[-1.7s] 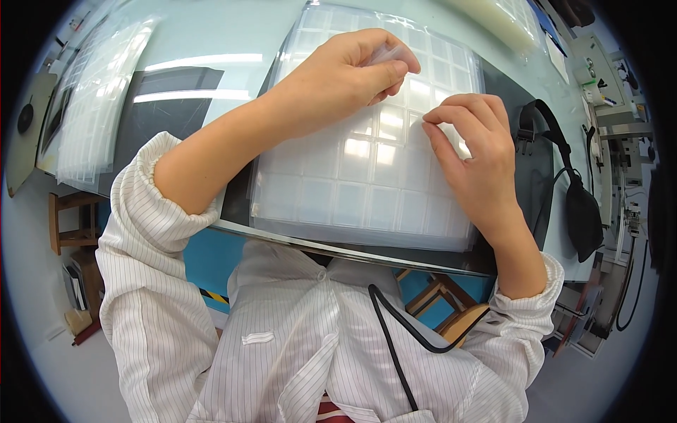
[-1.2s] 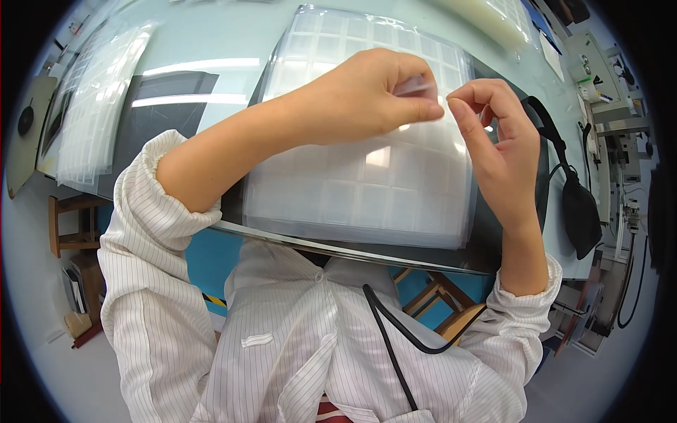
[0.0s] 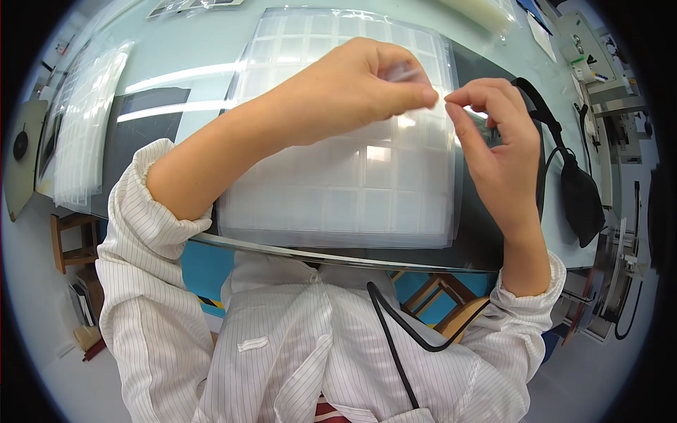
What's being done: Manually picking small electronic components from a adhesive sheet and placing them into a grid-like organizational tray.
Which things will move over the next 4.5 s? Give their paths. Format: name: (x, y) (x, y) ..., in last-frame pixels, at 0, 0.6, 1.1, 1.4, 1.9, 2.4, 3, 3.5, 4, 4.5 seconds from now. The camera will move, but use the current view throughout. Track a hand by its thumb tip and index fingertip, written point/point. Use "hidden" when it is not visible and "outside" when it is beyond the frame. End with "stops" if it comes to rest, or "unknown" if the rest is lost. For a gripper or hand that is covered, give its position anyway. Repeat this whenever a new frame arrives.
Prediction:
bunch of small clear plastic pieces: (402, 73) (391, 74) (399, 82) (394, 82) (383, 77) (412, 128) (360, 67) (367, 74) (354, 52) (345, 53)
left hand: (441, 107)/(424, 108) (416, 91)/(421, 97) (433, 108)/(424, 106) (442, 121)/(422, 118) (409, 106)/(408, 101) (445, 172)/(429, 148) (378, 86)/(395, 83) (381, 100)/(397, 94) (389, 72)/(389, 90) (381, 69)/(378, 92)
right hand: (453, 115)/(455, 105) (445, 133)/(447, 122) (449, 130)/(454, 123) (461, 146)/(461, 136) (452, 171)/(457, 163) (454, 155)/(456, 146) (432, 163)/(432, 154) (433, 158)/(433, 146) (409, 155)/(409, 142) (405, 159)/(404, 149)

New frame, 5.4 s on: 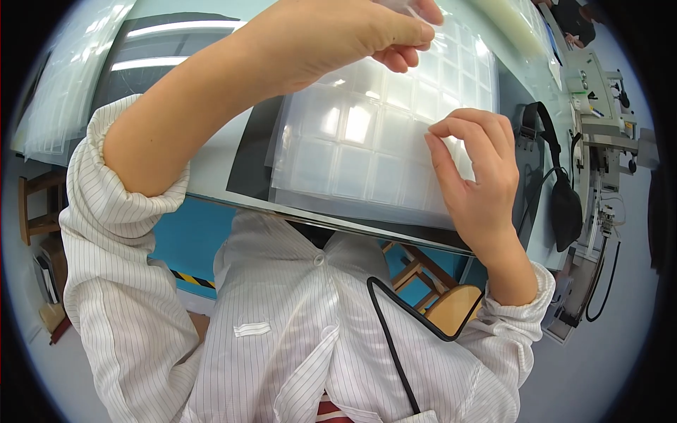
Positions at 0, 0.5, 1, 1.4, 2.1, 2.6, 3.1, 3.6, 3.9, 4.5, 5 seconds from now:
bunch of small clear plastic pieces: (402, 7) (405, 31) (378, 1) (388, 21) (379, 8) (373, 12) (400, 48) (375, 13) (377, 17) (376, 22) (387, 23)
left hand: (437, 25)/(425, 30) (452, 63)/(429, 70) (412, 30)/(407, 46) (400, 48)/(405, 54) (408, 40)/(398, 53) (387, 36)/(393, 40) (445, 73)/(397, 90) (397, 32)/(392, 46) (397, 35)/(390, 50) (427, 39)/(402, 61) (419, 32)/(408, 62)
right hand: (435, 138)/(439, 127) (448, 129)/(457, 119) (410, 132)/(413, 121) (412, 131)/(417, 117) (406, 116)/(410, 97) (387, 129)/(389, 111) (431, 79)/(440, 65) (363, 117)/(361, 105) (362, 121)/(360, 106) (397, 98)/(402, 88) (363, 162)/(355, 149)

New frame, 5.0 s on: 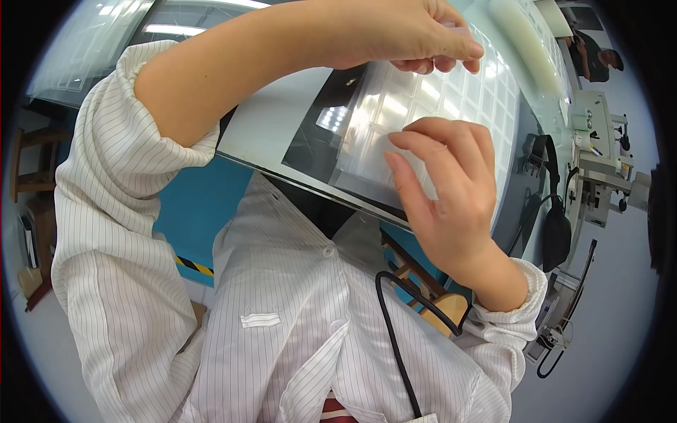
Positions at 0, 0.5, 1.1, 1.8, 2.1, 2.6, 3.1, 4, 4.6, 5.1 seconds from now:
bunch of small clear plastic pieces: (456, 32) (457, 40) (475, 78) (464, 60) (465, 66) (473, 69) (460, 70) (468, 84) (469, 88) (479, 98)
left hand: (484, 49)/(463, 72) (482, 63)/(460, 81) (511, 107)/(472, 117) (488, 80)/(464, 96) (499, 90)/(473, 101) (506, 99)/(481, 111) (488, 92)/(473, 100) (497, 113)/(479, 121) (492, 121)/(492, 121) (493, 123)/(491, 131)
right hand: (406, 153)/(406, 138) (399, 158)/(403, 145) (491, 125)/(500, 120) (425, 166)/(433, 157) (437, 167)/(446, 154) (467, 168)/(474, 157) (446, 178)/(453, 167) (465, 186)/(471, 174) (474, 184)/(482, 178) (491, 186)/(494, 175)

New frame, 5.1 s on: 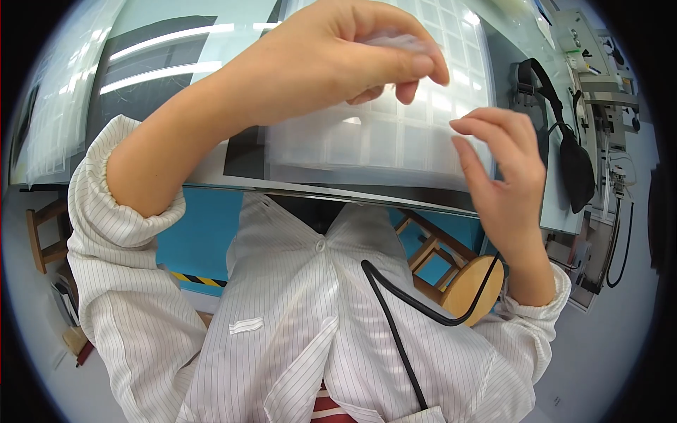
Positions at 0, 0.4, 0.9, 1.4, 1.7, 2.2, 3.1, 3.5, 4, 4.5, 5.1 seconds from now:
bunch of small clear plastic pieces: (398, 45) (390, 35) (410, 76) (441, 73) (438, 68) (438, 107) (437, 78) (449, 46) hidden hidden hidden
clear plastic grid sheet: (379, 82) (379, 82) (379, 82) (379, 82) (379, 82) (379, 82) (379, 82) (379, 82) (379, 82) (379, 82) (369, 103)
left hand: (421, 67)/(434, 76) (417, 56)/(428, 62) (446, 129)/(449, 96) (464, 104)/(478, 113) (469, 98)/(481, 100) (475, 145)/(478, 137) (476, 112)/(479, 115) (506, 91)/(480, 88) unknown
right hand: (465, 138)/(462, 125) (455, 142)/(461, 131) (477, 153)/(483, 145) (449, 176)/(457, 165) (449, 170)/(457, 162) (490, 168)/(498, 161) (474, 159)/(487, 152) (512, 102)/(509, 85) (470, 77)/(485, 48) (478, 90)/(496, 57) (483, 65)/(483, 44)

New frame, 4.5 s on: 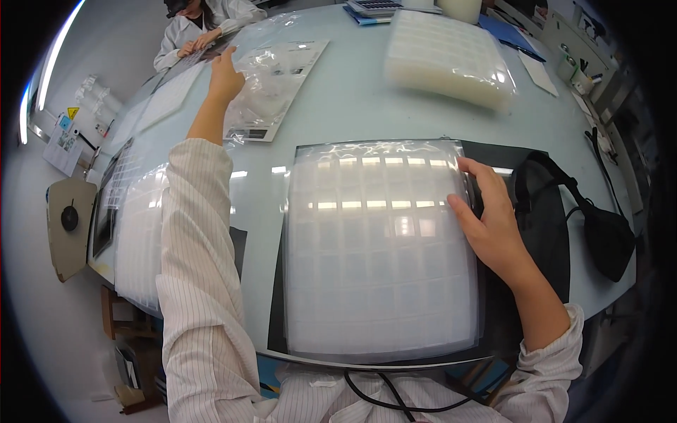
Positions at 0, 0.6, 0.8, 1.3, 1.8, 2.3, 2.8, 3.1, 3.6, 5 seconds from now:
clear plastic grid sheet: (381, 241) (381, 243) (373, 264) (364, 285) (127, 227) (159, 211) (153, 236) stops
left hand: (240, 68)/(232, 44) (281, 192)/(276, 178) (282, 240)/(274, 222) (282, 236)/(294, 229) (90, 192)/(99, 174) (116, 212)/(115, 207) (285, 162)/(290, 155) (399, 153)/(403, 148) (397, 154)/(403, 150) (393, 134)/(404, 135)
right hand: (458, 198)/(464, 159) (461, 169)/(456, 148) (467, 158)/(465, 137) (484, 153)/(472, 149) (451, 184)/(441, 167) (455, 191)/(449, 177) (443, 156)/(441, 149) (438, 152)/(438, 149) (440, 153)/(440, 148) (411, 143)/(409, 139)

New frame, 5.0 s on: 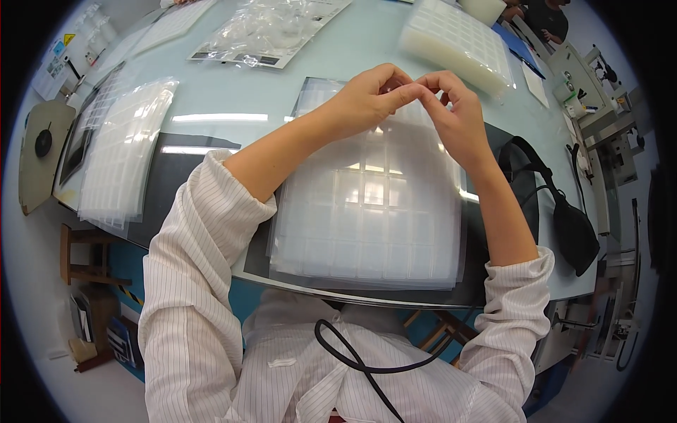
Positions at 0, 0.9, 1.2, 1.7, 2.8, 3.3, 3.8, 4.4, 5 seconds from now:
bunch of small clear plastic pieces: (408, 87) (396, 82) (358, 77) (342, 86) (356, 71) (313, 69) (344, 73) (321, 65) (344, 78)
left hand: (403, 82)/(411, 87) (398, 78)/(397, 85) (361, 61)/(368, 68) (347, 81)/(353, 81) (346, 73)/(353, 77) (314, 65)/(324, 64) (347, 67)/(344, 80) (317, 67)/(330, 65) (349, 47)/(362, 77)
right hand: (416, 96)/(414, 92) (401, 92)/(402, 86) (386, 100)/(385, 94) (384, 97)/(386, 91) (361, 79)/(362, 75) (348, 93)/(350, 90) (349, 71)/(347, 70) (338, 95)/(339, 89) (346, 69)/(351, 62)

